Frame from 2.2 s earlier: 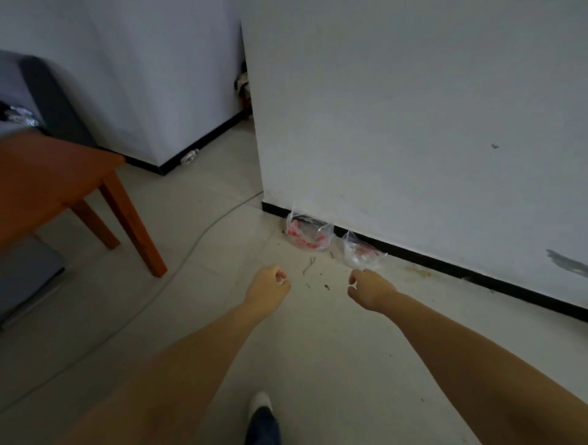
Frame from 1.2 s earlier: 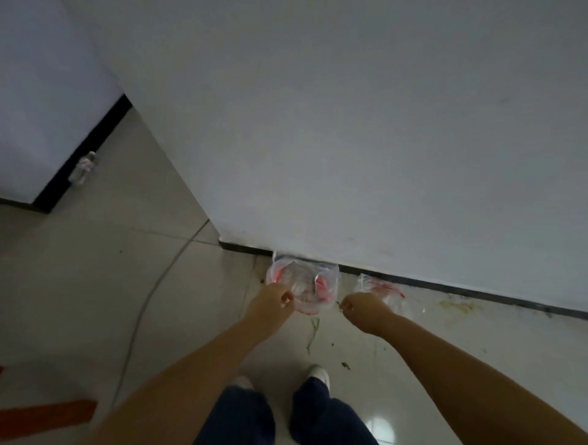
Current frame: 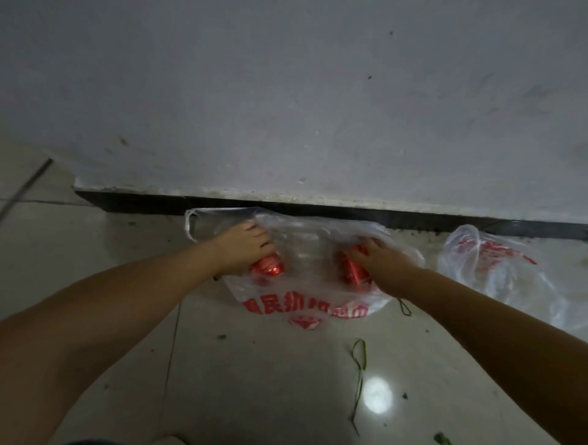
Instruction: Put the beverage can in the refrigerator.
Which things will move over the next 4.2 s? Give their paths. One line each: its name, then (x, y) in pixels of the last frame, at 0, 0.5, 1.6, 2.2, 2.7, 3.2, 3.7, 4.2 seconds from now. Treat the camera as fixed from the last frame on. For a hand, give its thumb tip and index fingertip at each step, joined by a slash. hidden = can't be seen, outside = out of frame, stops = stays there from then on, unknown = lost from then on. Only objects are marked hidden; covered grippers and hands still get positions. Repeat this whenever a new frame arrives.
red cola can: (267, 264) (285, 272) (267, 256) hidden hidden hidden hidden hidden
red cola can: (355, 267) (341, 276) (368, 263) hidden hidden hidden hidden hidden
left hand: (240, 268)/(264, 251) (285, 269)/(289, 248) (296, 246)/(262, 215) unknown
right hand: (362, 271)/(343, 247) (361, 285)/(330, 267) (343, 273)/(372, 240) unknown

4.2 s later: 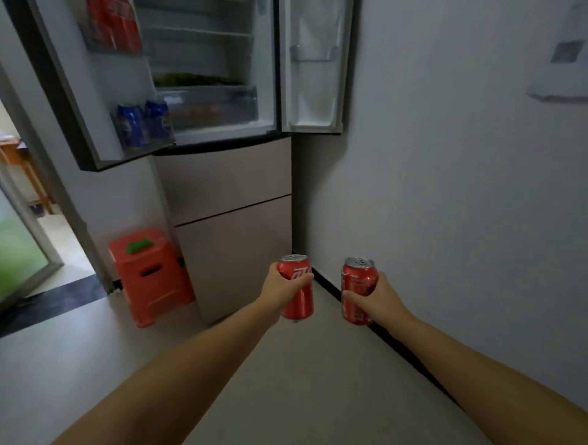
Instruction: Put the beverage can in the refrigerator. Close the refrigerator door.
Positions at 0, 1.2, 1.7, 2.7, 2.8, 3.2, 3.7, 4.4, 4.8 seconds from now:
red cola can: (296, 287) (298, 15) (304, 42) stops
red cola can: (359, 291) (324, 14) (320, 42) stops
wide refrigerator door with paper sheet: (101, 78) (101, 78) (101, 78) (101, 78) (101, 78) (101, 78) (101, 78) (148, 67) (194, 61)
left hand: (313, 275)/(291, 263) (308, 8)/outside (313, 33)/(302, 27) (300, 48)/(292, 42) (292, 68)/(287, 62) (224, 135)/(221, 132) (76, 168)/(85, 173) (139, 81)/(124, 71) (221, 98)/(206, 70)
right hand: (342, 294)/(361, 276) (316, 17)/(326, 4) (312, 40)/(327, 27) (329, 51)/(334, 48) (322, 73)/(324, 71) (250, 131)/(248, 129) (134, 131)/(122, 120) (208, 123)/(202, 121) (226, 133)/(219, 111)

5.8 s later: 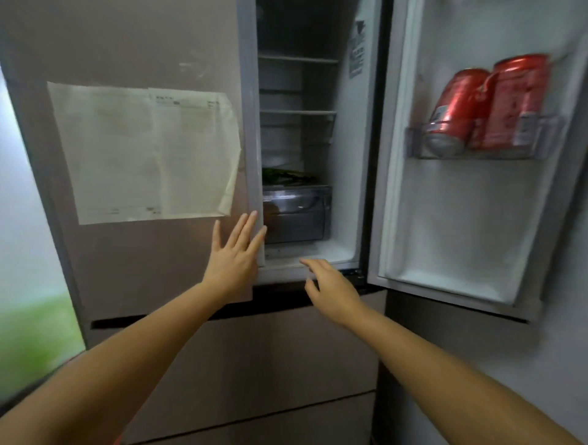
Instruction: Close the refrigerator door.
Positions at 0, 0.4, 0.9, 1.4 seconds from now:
red cola can: (456, 112) (456, 112) (426, 116) hidden
red cola can: (513, 104) (513, 104) (495, 105) (299, 112)
narrow refrigerator door: (478, 151) (478, 151) (483, 137) (359, 161)
left hand: (257, 257)/(264, 221) (519, 274)/(499, 236) (508, 255)/(492, 245) (320, 250)/(304, 227)
right hand: (307, 275)/(300, 254) (573, 260)/(561, 234) (568, 261)/(560, 235) (361, 261)/(385, 214)

